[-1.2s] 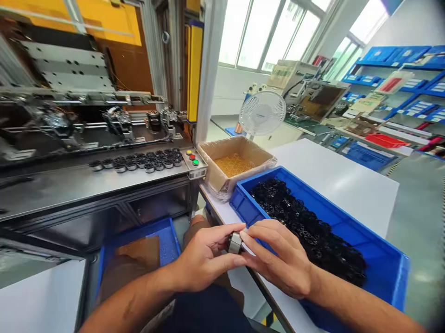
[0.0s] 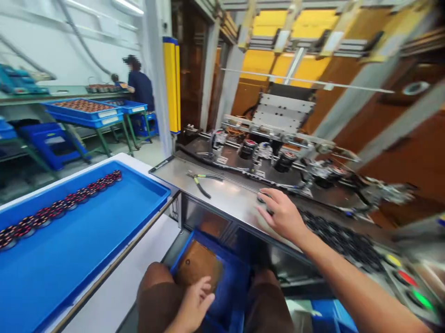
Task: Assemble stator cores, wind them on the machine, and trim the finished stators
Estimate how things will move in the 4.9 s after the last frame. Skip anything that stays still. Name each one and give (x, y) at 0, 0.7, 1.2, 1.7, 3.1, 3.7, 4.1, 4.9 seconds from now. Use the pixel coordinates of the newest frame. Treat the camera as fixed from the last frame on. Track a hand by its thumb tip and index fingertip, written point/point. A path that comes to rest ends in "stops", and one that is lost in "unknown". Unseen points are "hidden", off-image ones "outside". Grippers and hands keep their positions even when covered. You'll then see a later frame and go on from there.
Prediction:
green-and-black cutting pliers: (200, 180) (209, 161) (217, 142) (200, 121) (222, 107) (207, 123) stops
left hand: (219, 297)/(214, 283) (187, 224)/(184, 223) (204, 196)/(203, 202) (223, 188)/(220, 190) (217, 139)/(215, 142) (209, 174)/(210, 177) (210, 182)/(211, 187) (210, 184)/(210, 189)

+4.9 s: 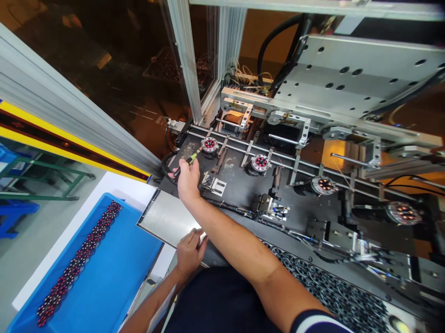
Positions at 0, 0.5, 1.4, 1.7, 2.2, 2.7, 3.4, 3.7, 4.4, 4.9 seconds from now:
green-and-black cutting pliers: (190, 160) (216, 214) (247, 184) (247, 184) (295, 292) (329, 216) (329, 214) (376, 299) (427, 256) (429, 254)
left hand: (203, 239)/(205, 239) (206, 238)/(203, 231) (207, 238)/(204, 232) (207, 238)/(203, 232) (207, 239)/(204, 234) (208, 238)/(203, 231) (208, 237)/(202, 231) (207, 238)/(201, 231) stops
right hand: (181, 158)/(185, 157) (214, 237)/(208, 200) (249, 184)/(243, 182) (250, 186)/(245, 184) outside/(280, 294) (339, 223)/(325, 215) (336, 218)/(326, 215) outside/(355, 274) outside/(426, 254) outside/(429, 253)

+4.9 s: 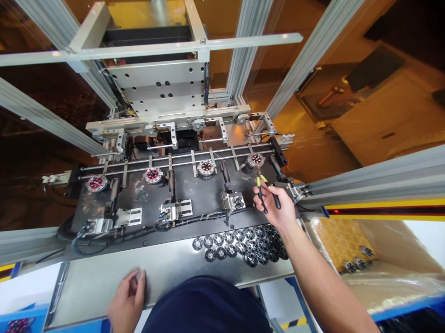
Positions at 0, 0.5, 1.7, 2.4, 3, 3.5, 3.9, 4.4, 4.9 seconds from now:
green-and-black cutting pliers: (262, 185) (166, 277) (165, 262) stops
red-wire wound stator: (97, 183) (97, 183) (101, 187) (108, 184) (102, 184) (123, 271) (112, 288) (116, 284) (116, 284)
red-wire wound stator: (153, 174) (153, 174) (153, 177) (156, 177) (133, 188) (139, 282) (137, 277) stops
left hand: (143, 276)/(136, 272) (157, 281)/(163, 287) (102, 201)/(100, 187) (104, 190)/(106, 184) (98, 186)/(97, 179) (119, 288)/(118, 284) (101, 292)/(101, 283) (199, 177)/(205, 169) (206, 173)/(207, 167)
right hand: (269, 188)/(260, 185) (174, 300)/(166, 274) (156, 186)/(152, 180) (156, 184)/(152, 180) (127, 198)/(132, 200) (137, 297)/(135, 291) (176, 266)/(172, 258) (262, 165)/(259, 161) (254, 168)/(253, 163)

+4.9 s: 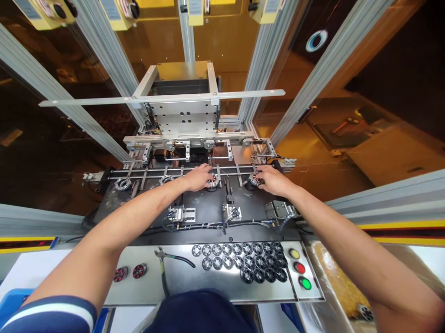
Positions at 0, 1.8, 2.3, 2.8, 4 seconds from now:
red-wire wound stator: (120, 274) (120, 274) (120, 274) (119, 276) outside
copper-wire wound stator: (212, 179) (97, 288) (104, 285) hidden (116, 276)
copper-wire wound stator: (256, 179) hidden hidden (189, 250) hidden
left hand: (211, 185)/(213, 180) (97, 290)/(91, 284) (105, 290)/(94, 278) (124, 282)/(111, 265) outside

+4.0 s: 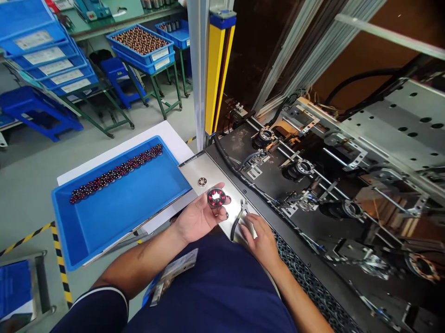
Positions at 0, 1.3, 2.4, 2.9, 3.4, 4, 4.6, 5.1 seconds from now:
steel stator core with black insulators: hidden (283, 252) (277, 231) (275, 223) (276, 231) (291, 132) (267, 134) (265, 134)
left hand: (207, 196)/(222, 187) (208, 200)/(205, 173) (284, 226)/(282, 219) (281, 224)/(272, 211) (276, 241)/(283, 220) (216, 180)/(213, 168) (212, 182)/(208, 171) (212, 184)/(208, 172)
right hand: (245, 227)/(243, 218) (279, 249)/(279, 243) (280, 243)/(283, 228) (282, 233)/(292, 222) (300, 243)/(287, 236) (291, 138)/(283, 146) (268, 133)/(265, 139) (263, 134)/(264, 139)

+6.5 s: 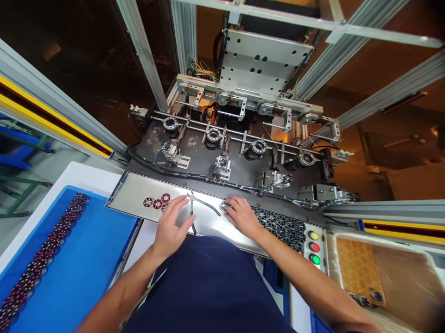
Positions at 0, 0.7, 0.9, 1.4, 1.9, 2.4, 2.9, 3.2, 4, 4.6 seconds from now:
steel stator core with black insulators: (225, 205) (197, 226) (191, 230) (201, 240) (204, 220) (213, 133) (212, 135) (212, 136) (211, 136) (217, 134)
left hand: (191, 216)/(189, 202) (185, 236)/(202, 211) (178, 242)/(191, 217) (195, 279)/(198, 231) (177, 230)/(173, 209) (149, 200)/(132, 191) (150, 199)/(134, 190) (150, 199)/(134, 190) (135, 211)/(114, 200) (197, 217)/(197, 211)
right hand: (226, 213)/(222, 208) (196, 241)/(186, 234) (196, 241)/(188, 236) (213, 244)/(196, 248) (207, 206)/(196, 209) (215, 130)/(215, 137) (213, 134)/(214, 140) (209, 136)/(213, 139) (225, 143)/(211, 139) (246, 226)/(245, 218)

